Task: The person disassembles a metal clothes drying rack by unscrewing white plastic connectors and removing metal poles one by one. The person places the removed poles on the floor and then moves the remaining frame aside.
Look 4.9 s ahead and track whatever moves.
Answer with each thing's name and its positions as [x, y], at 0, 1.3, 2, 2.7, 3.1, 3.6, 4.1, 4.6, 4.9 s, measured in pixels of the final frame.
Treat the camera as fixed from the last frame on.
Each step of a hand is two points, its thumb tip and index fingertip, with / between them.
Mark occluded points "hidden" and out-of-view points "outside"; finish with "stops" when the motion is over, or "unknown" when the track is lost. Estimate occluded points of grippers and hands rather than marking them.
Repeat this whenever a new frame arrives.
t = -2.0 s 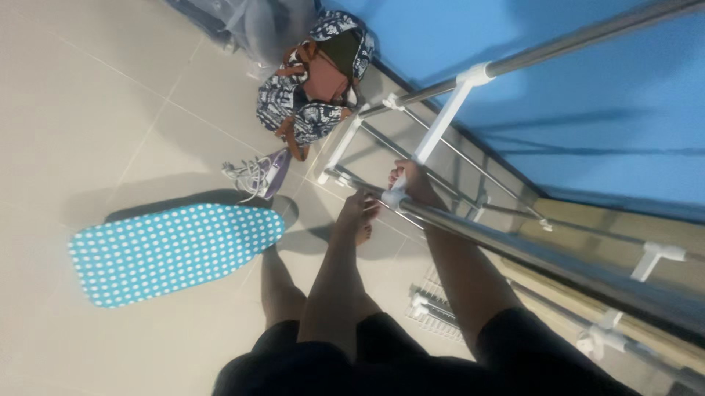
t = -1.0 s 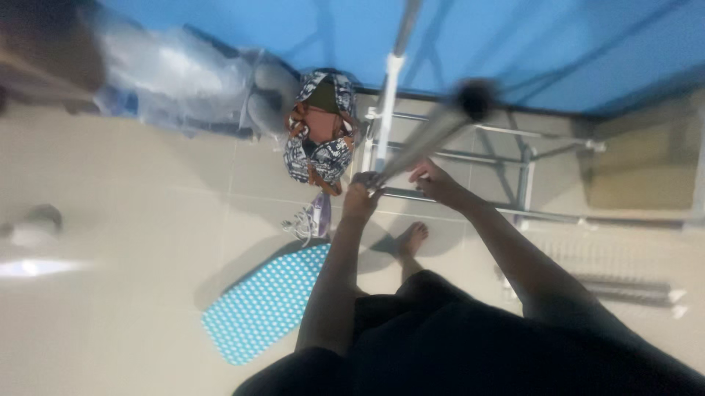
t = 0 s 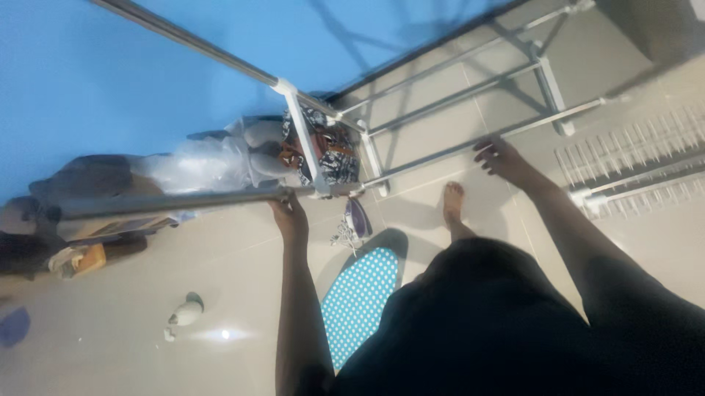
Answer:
left hand: [293, 193]/[282, 190] [611, 155]/[608, 150] [620, 16]/[612, 22] outside/[657, 6] [665, 7]/[650, 15] [658, 11]/[641, 15] [663, 10]/[647, 15] [660, 11]/[645, 18] [655, 14]/[643, 20]
right hand: [482, 156]/[478, 150] outside outside [602, 68]/[591, 75] [571, 75]/[575, 80] stops

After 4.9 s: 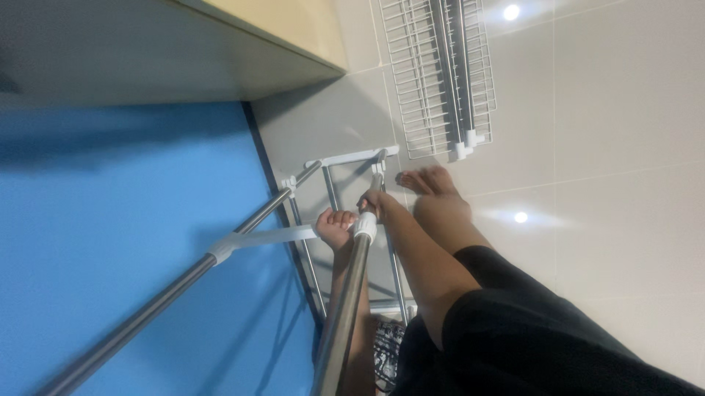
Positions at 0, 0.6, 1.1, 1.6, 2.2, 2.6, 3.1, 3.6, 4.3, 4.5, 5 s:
right hand: [358, 202]/[362, 201] [363, 202]/[370, 200] [368, 194]/[372, 195] [383, 156]/[384, 153] [383, 158]/[381, 149] [382, 160]/[377, 147] [382, 158]/[373, 143] [383, 193]/[373, 175] [375, 195]/[380, 198] [374, 194]/[377, 196] [371, 199]/[376, 197]

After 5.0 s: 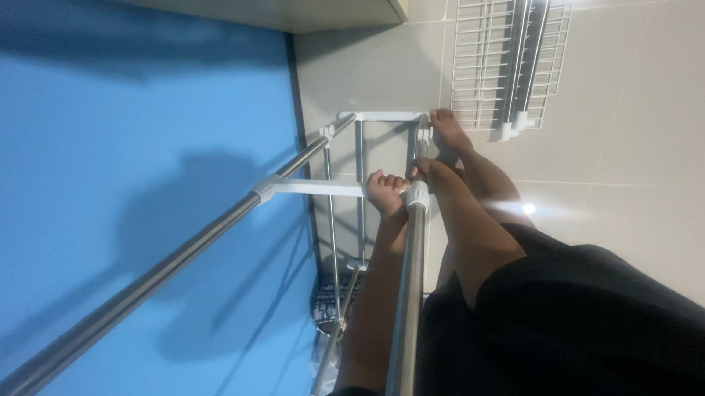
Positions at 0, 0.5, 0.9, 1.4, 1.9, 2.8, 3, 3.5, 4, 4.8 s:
left hand: [379, 171]/[381, 186] [378, 170]/[381, 185] [378, 169]/[381, 184] [289, 208]/[286, 198] [253, 182]/[255, 187] [266, 195]/[260, 189] [294, 189]/[287, 162] [447, 205]/[461, 191] [435, 189]/[426, 159] [431, 181]/[423, 193]
right hand: [408, 166]/[414, 165] [408, 166]/[414, 166] [409, 167]/[414, 166] [408, 167]/[412, 166] [405, 170]/[412, 169] [403, 163]/[408, 163] [403, 163]/[407, 164] [417, 161]/[412, 159] [397, 156]/[396, 161] [402, 153]/[395, 162]

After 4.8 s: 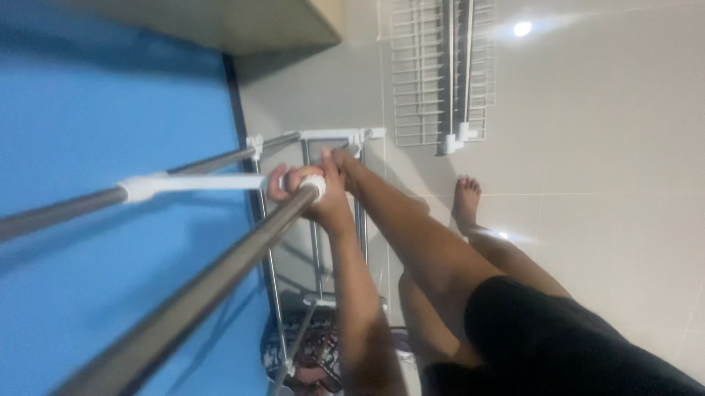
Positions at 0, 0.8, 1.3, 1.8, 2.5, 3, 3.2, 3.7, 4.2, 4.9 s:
white ribbed plastic collar: [313, 187] [309, 188] [304, 189] [303, 190] [286, 191] [295, 186] [293, 188] [292, 188] [295, 187] [298, 182]
left hand: [323, 161]/[311, 175] [338, 167]/[323, 152] [314, 166]/[293, 165] [337, 179]/[326, 181] [299, 171]/[277, 172] [329, 200]/[314, 176] [332, 180]/[292, 183] [333, 181]/[299, 176] [325, 194]/[311, 189] [338, 191]/[308, 174]

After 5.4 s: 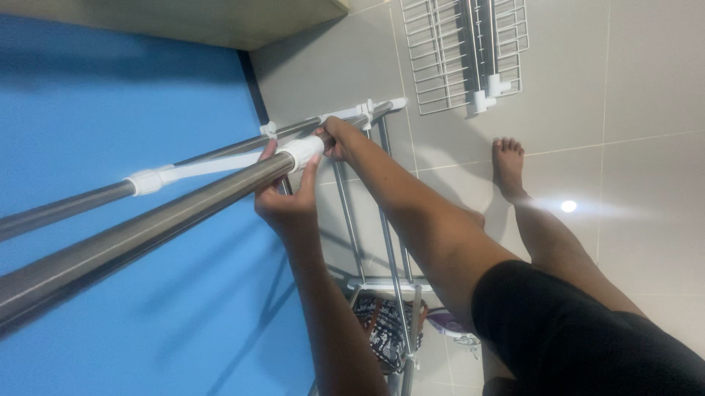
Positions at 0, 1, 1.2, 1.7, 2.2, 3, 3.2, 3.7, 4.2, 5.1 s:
white ribbed plastic collar: [294, 156] [293, 158] [296, 156] [293, 157] [265, 175] [266, 174] [265, 175] [254, 181] [222, 195] [170, 223]
left hand: [313, 164]/[276, 146] [316, 142]/[268, 145] [312, 166]/[278, 138] [311, 153]/[275, 148] [294, 174]/[259, 148] [281, 172]/[252, 161] [284, 172]/[251, 163] [273, 176]/[251, 163] [255, 187]/[210, 176] [218, 210]/[142, 204]

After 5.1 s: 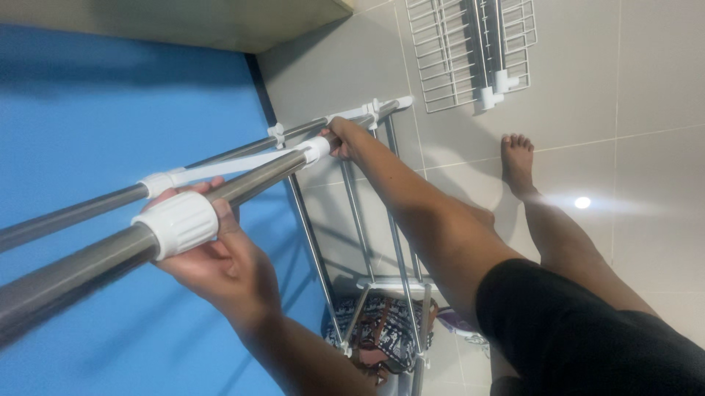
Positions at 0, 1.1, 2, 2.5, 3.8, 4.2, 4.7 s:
long steel pole: [127, 250] [116, 255] outside outside outside outside outside
white ribbed plastic collar: [178, 225] outside outside outside outside outside outside
left hand: [224, 212]/[152, 207] [44, 314]/[18, 297] [203, 381]/[162, 392] outside outside outside outside
right hand: [326, 131]/[321, 130] [325, 129]/[319, 131] [308, 177]/[295, 150] [306, 172]/[303, 149] outside outside outside

